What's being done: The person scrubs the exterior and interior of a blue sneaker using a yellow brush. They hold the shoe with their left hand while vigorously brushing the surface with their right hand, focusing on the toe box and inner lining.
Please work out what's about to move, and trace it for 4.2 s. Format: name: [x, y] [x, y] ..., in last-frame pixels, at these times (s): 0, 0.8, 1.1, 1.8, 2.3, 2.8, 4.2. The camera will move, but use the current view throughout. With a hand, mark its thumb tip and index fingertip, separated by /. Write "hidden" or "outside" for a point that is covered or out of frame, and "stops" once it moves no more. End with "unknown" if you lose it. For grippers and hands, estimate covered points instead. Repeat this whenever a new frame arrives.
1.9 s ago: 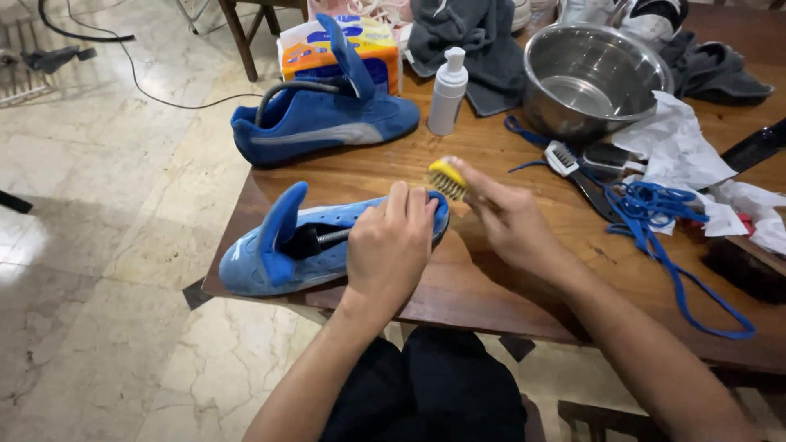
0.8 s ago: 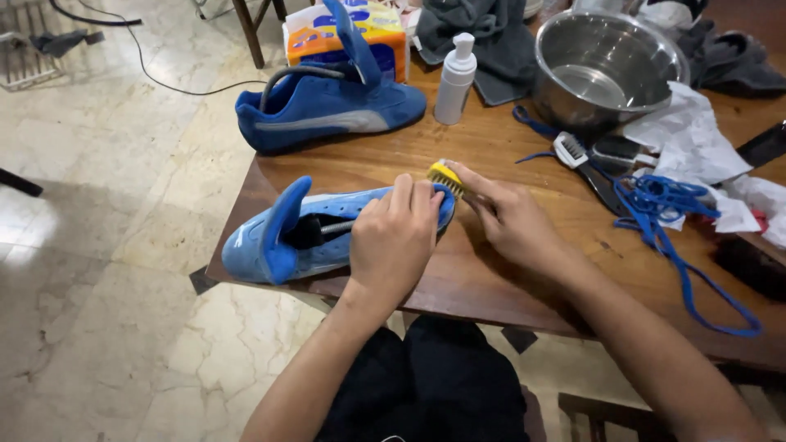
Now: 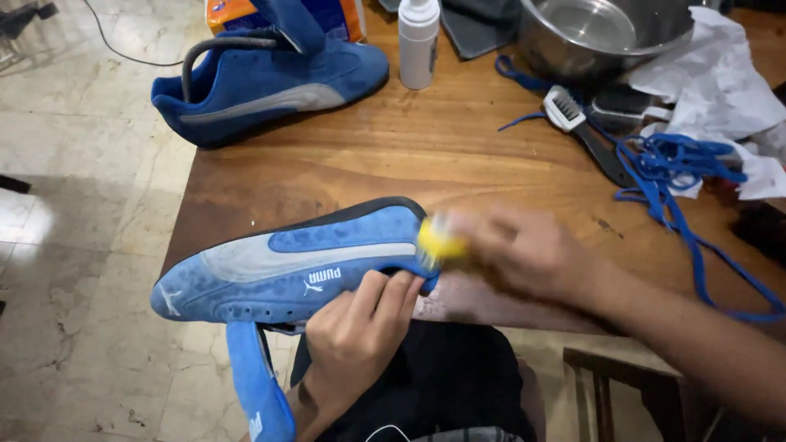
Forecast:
blue suede sneaker: [297, 268] [282, 238] [277, 237] [279, 247] stops
yellow shoe brush: [448, 244] [435, 158] [435, 184] [432, 180] [429, 180] [426, 195] [428, 211]
left hand: [421, 276]/[409, 280] [401, 206]/[390, 209] [397, 212]/[390, 213] [405, 226]/[394, 227] [405, 230]/[395, 231] stops
right hand: [476, 251]/[453, 227] [449, 182]/[427, 136] [457, 201]/[432, 156] [450, 193]/[422, 161] [448, 195]/[419, 162] [450, 208]/[418, 169] [444, 224]/[419, 187]

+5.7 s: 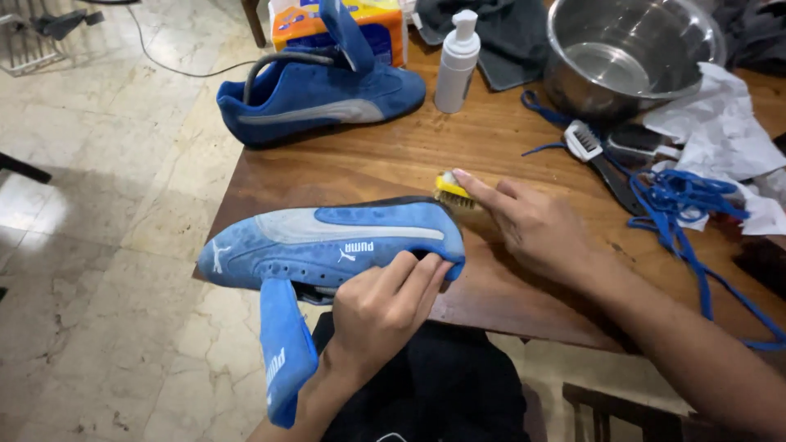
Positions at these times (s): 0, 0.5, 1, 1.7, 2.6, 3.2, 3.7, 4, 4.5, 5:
blue suede sneaker: [332, 247] [328, 249] [322, 231] stops
yellow shoe brush: [463, 192] [449, 204] [466, 211] [467, 196] [475, 185] [463, 200] [471, 195] [467, 201] [477, 190] [471, 193]
left hand: [448, 261]/[438, 264] [449, 263]/[438, 264] [436, 226]/[432, 225] [438, 214]/[425, 215] [437, 218]/[428, 216] [437, 217]/[427, 218] [438, 217]/[424, 217] [435, 219]/[424, 217] [437, 216]/[427, 217] [440, 214]/[426, 219]
right hand: [496, 211]/[461, 173] [472, 220]/[448, 186] [461, 238]/[468, 187] [475, 212]/[459, 180] [480, 206]/[467, 160] [474, 221]/[458, 180] [486, 218]/[469, 175] [481, 222]/[468, 183] [479, 205]/[466, 164] [480, 209]/[463, 172]

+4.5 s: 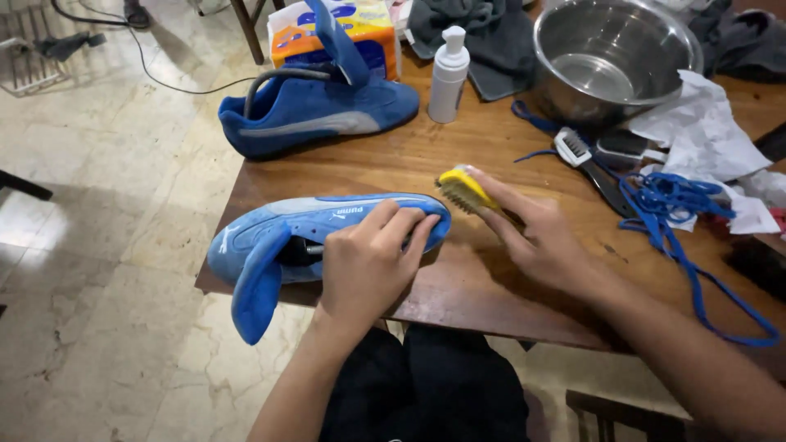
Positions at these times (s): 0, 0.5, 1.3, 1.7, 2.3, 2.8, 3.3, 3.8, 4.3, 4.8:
right hand: [475, 208]/[461, 168] [476, 212]/[459, 176] [468, 212]/[448, 174] [478, 208]/[460, 171] [481, 213]/[467, 168] [479, 216]/[455, 185] [476, 230]/[457, 183] [468, 219]/[454, 174] [467, 213]/[455, 167] [473, 222]/[462, 181]

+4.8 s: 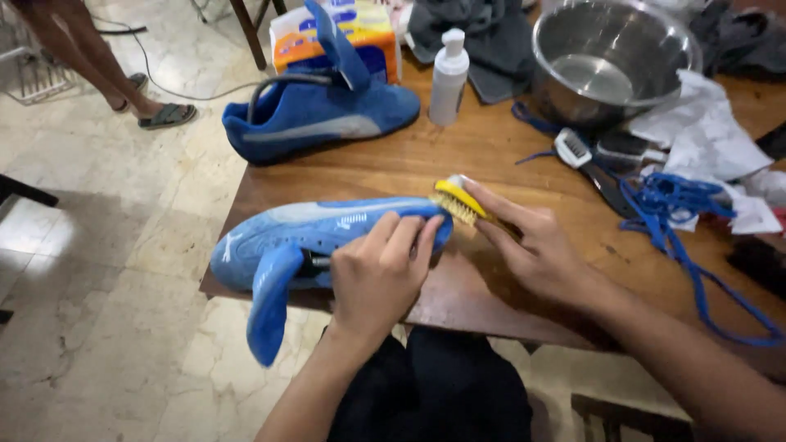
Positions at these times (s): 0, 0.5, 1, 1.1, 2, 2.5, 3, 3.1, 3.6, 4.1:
yellow shoe brush: [465, 203] [461, 197] [460, 197] [464, 199] [476, 190] [462, 197] [463, 198] [472, 187] [465, 198] [465, 186]
right hand: [473, 222]/[462, 182] [468, 210]/[453, 179] [475, 214]/[455, 183] [471, 213]/[454, 182] [478, 206]/[468, 164] [467, 213]/[449, 180] [471, 213]/[454, 179] [479, 205]/[467, 166] [478, 219]/[459, 185] [483, 214]/[469, 170]

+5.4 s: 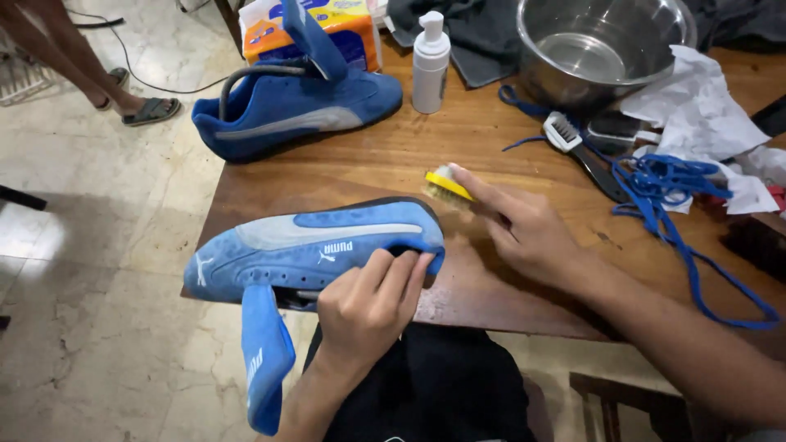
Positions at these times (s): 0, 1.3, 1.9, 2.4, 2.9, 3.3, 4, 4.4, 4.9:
blue suede sneaker: [314, 252] [311, 268] [309, 258] [310, 250] [312, 253] [313, 253] [312, 260] stops
yellow shoe brush: [456, 187] [462, 183] [474, 198] [463, 195] [462, 194] [449, 223] [443, 177] [422, 204] [400, 210]
left hand: [431, 254]/[413, 265] [429, 281]/[417, 283] [423, 257]/[411, 258] [425, 249]/[414, 251] [425, 251]/[415, 256] [425, 251]/[413, 256] [425, 268]/[416, 267] stops
right hand: [481, 214]/[456, 169] [476, 194]/[482, 176] [492, 192]/[497, 241] [494, 207]/[510, 254] [472, 201]/[490, 238] [469, 219]/[485, 252] [457, 182]/[484, 202] [447, 201]/[475, 221] [418, 205]/[449, 227]

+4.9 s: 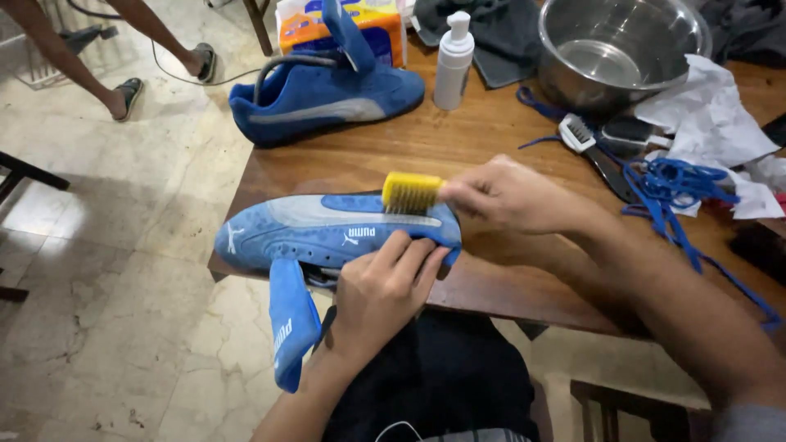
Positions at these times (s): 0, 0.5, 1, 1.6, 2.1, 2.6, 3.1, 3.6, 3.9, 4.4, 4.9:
blue suede sneaker: [336, 236] [334, 235] [330, 235] [330, 235] [330, 229] [331, 229] [330, 220] [332, 210] stops
yellow shoe brush: [420, 193] [399, 183] [376, 171] [385, 187] [445, 209] [477, 198] [504, 163] [500, 166] [491, 139] [484, 149] [482, 156]
left hand: [448, 246]/[433, 248] [444, 244]/[429, 245] [444, 248]/[426, 250] [445, 247]/[430, 249] [443, 242]/[428, 243] [445, 227]/[429, 232] [439, 193]/[420, 196] [433, 169]/[417, 174] [430, 175]/[419, 178] [428, 184]/[424, 179] [429, 188]/[427, 182]
right hand: [438, 188]/[466, 211] [424, 180]/[458, 201] [386, 169]/[409, 189] [395, 185]/[428, 205] [464, 210]/[498, 245] [494, 213]/[506, 253] [516, 197]/[521, 202] [507, 191]/[523, 219] [505, 173]/[518, 192] [506, 170]/[515, 173] [503, 178]/[520, 179]

